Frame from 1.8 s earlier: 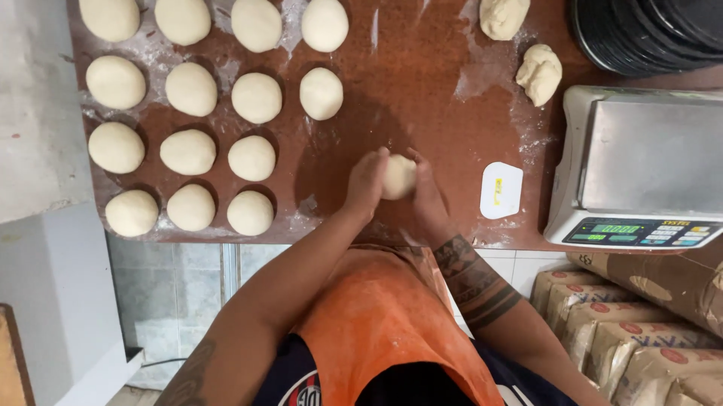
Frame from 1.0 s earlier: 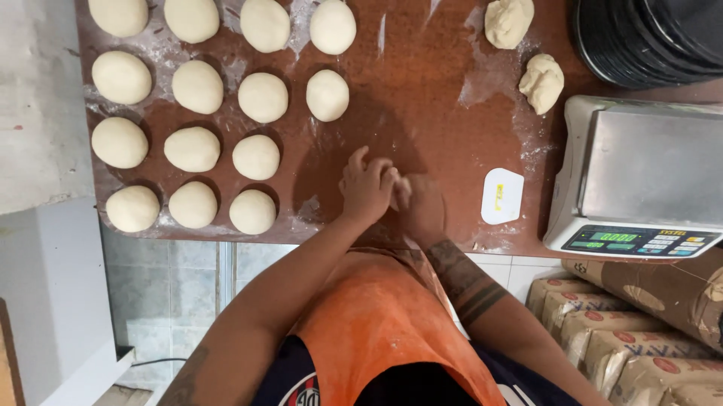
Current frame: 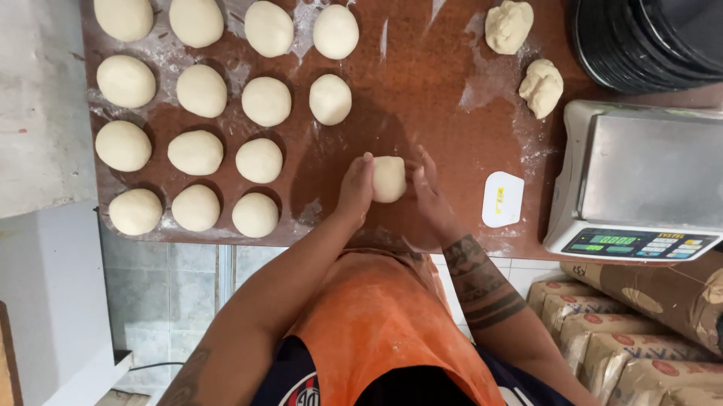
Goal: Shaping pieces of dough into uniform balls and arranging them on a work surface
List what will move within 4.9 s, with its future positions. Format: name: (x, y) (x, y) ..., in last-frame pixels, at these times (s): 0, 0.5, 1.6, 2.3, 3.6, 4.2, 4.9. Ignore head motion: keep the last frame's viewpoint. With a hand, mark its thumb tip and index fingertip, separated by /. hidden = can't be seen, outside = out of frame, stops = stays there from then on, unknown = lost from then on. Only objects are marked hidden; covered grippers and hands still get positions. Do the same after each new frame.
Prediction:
pale dough piece: (387, 179) (400, 194) (405, 208) (415, 215) (381, 193) (379, 209) (384, 204)
left hand: (367, 154)/(379, 164) (405, 184)/(400, 183) (372, 170)/(380, 166) (310, 243)/(318, 238) (368, 169)/(381, 182) (359, 176)/(383, 180) (367, 167)/(396, 173)
right hand: (410, 175)/(409, 152) (421, 170)/(404, 168) (427, 179)/(419, 188) (431, 186)/(429, 185) (414, 167)/(402, 162) (386, 196)/(377, 191) (374, 210)/(384, 192)

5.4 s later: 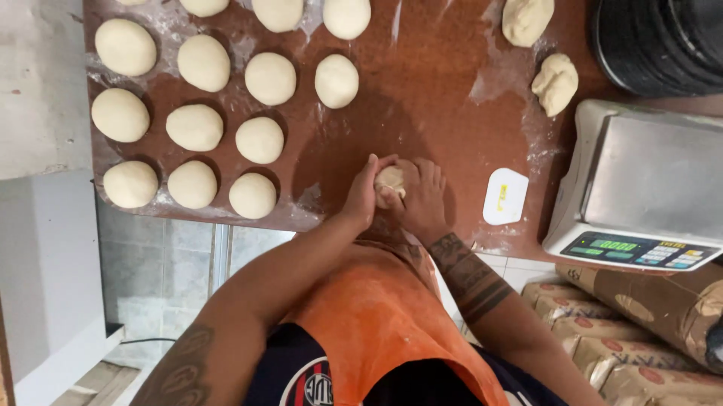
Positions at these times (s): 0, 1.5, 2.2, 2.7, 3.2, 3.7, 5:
pale dough piece: (391, 183) (391, 195) (391, 186) (379, 199) (376, 191) (368, 189) (321, 144)
left hand: (372, 156)/(394, 154) (366, 150)/(381, 147) (375, 150)/(397, 147) (362, 149)/(384, 154) (359, 154)/(383, 157) (361, 162)/(377, 157) (313, 137)/(305, 133)
right hand: (383, 191)/(399, 163) (382, 176)/(398, 185) (390, 167)/(404, 180) (382, 193)/(393, 200) (363, 187)/(378, 189) (389, 166)/(381, 170) (427, 217)/(434, 213)

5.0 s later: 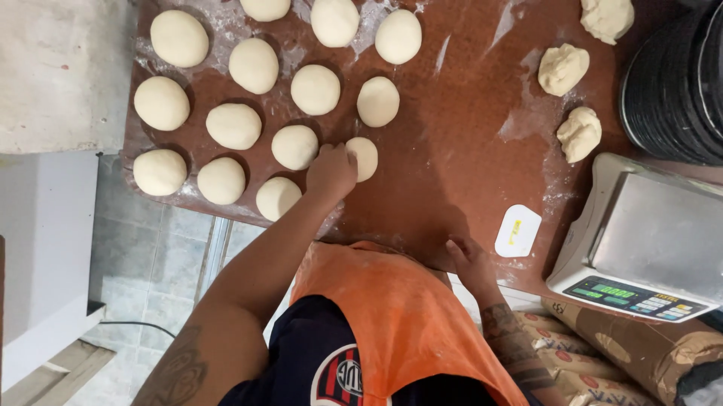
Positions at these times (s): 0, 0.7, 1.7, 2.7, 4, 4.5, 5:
pale dough piece: (563, 69) (563, 69) (564, 66) (479, 207) (451, 195) (472, 183) (458, 189)
left hand: (354, 152)/(343, 146) (375, 156)/(358, 135) (379, 223)/(375, 201) (491, 188)/(471, 194) (450, 172)/(437, 170) (479, 168)/(465, 177) (443, 162)/(444, 178)
right hand: (446, 242)/(451, 238) (468, 227)/(466, 222) (547, 85)/(566, 56) (504, 182)/(487, 188) (445, 192)/(455, 186) (477, 174)/(475, 158) (495, 179)/(475, 157)

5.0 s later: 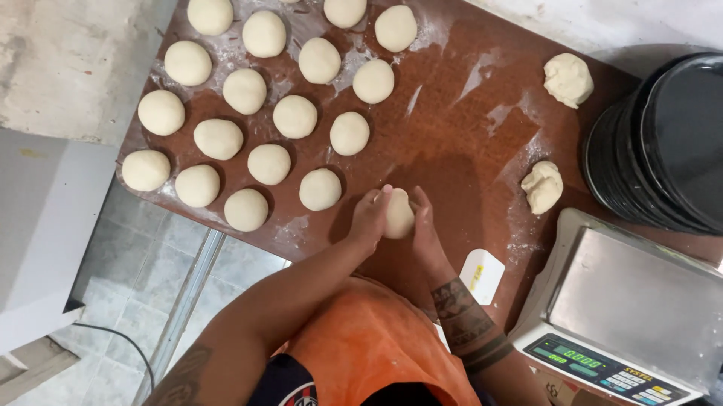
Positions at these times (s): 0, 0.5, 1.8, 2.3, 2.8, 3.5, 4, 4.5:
pale dough piece: (396, 213) (397, 223) (390, 221) (394, 228) (406, 217) (390, 222) (400, 227) (395, 230)
left hand: (386, 187)/(390, 204) (400, 199)/(392, 203) (375, 190)/(394, 189) (377, 195)/(404, 199) (393, 197)/(406, 189) (386, 193)/(397, 197) (381, 198)/(408, 197) (376, 195)/(393, 192)
right hand: (426, 205)/(418, 187) (426, 194)/(407, 198) (380, 226)/(390, 202) (386, 229)/(402, 210) (399, 215)/(408, 205) (377, 221)/(392, 219) (394, 224)/(405, 210) (396, 218)/(410, 224)

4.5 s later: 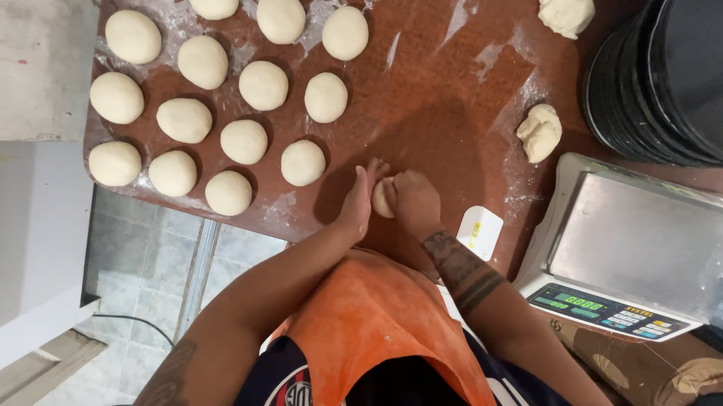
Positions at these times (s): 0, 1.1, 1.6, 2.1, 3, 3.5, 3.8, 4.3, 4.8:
pale dough piece: (385, 197) (313, 235) (279, 213) (278, 214) (286, 213) (290, 210) stops
pale dough piece: (540, 132) (540, 132) (540, 132) (540, 132) (537, 123) (422, 176) (417, 190) (422, 178) (443, 156)
left hand: (360, 163)/(379, 157) (301, 217)/(303, 216) (274, 218)/(263, 200) (280, 226)/(258, 185) (292, 233)/(278, 207) (373, 213)/(369, 190) (419, 164)/(411, 167) (427, 142)/(427, 160) (448, 132)/(439, 136)
right hand: (386, 184)/(400, 189) (369, 236)/(369, 218) (373, 252)/(378, 247) (355, 280)/(365, 275) (520, 143)/(561, 114) (421, 181)/(426, 163) (445, 172)/(440, 165) (459, 162)/(439, 165) (486, 133)/(454, 140)

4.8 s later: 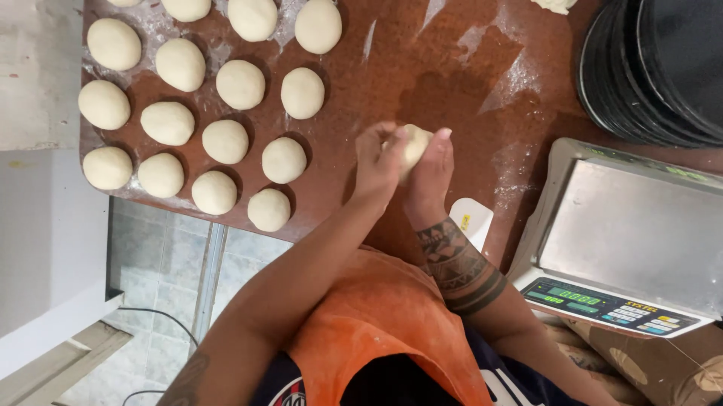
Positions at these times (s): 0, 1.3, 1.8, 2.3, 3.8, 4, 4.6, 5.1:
pale dough piece: (411, 150) (386, 171) (399, 172) (399, 184) (410, 171) (388, 180) (370, 177) (386, 194)
left hand: (406, 125)/(403, 130) (362, 133)/(371, 148) (397, 153)/(395, 153) (384, 156)/(378, 152) (375, 173)/(368, 170) (369, 153)/(380, 168) (349, 137)/(356, 152) (369, 162)/(370, 167)
right hand: (444, 125)/(414, 134) (416, 150)/(414, 132) (410, 128)/(384, 153) (394, 174)/(403, 166) (431, 153)/(422, 150) (421, 169)/(415, 156) (420, 176)/(409, 156) (388, 176)/(393, 178)

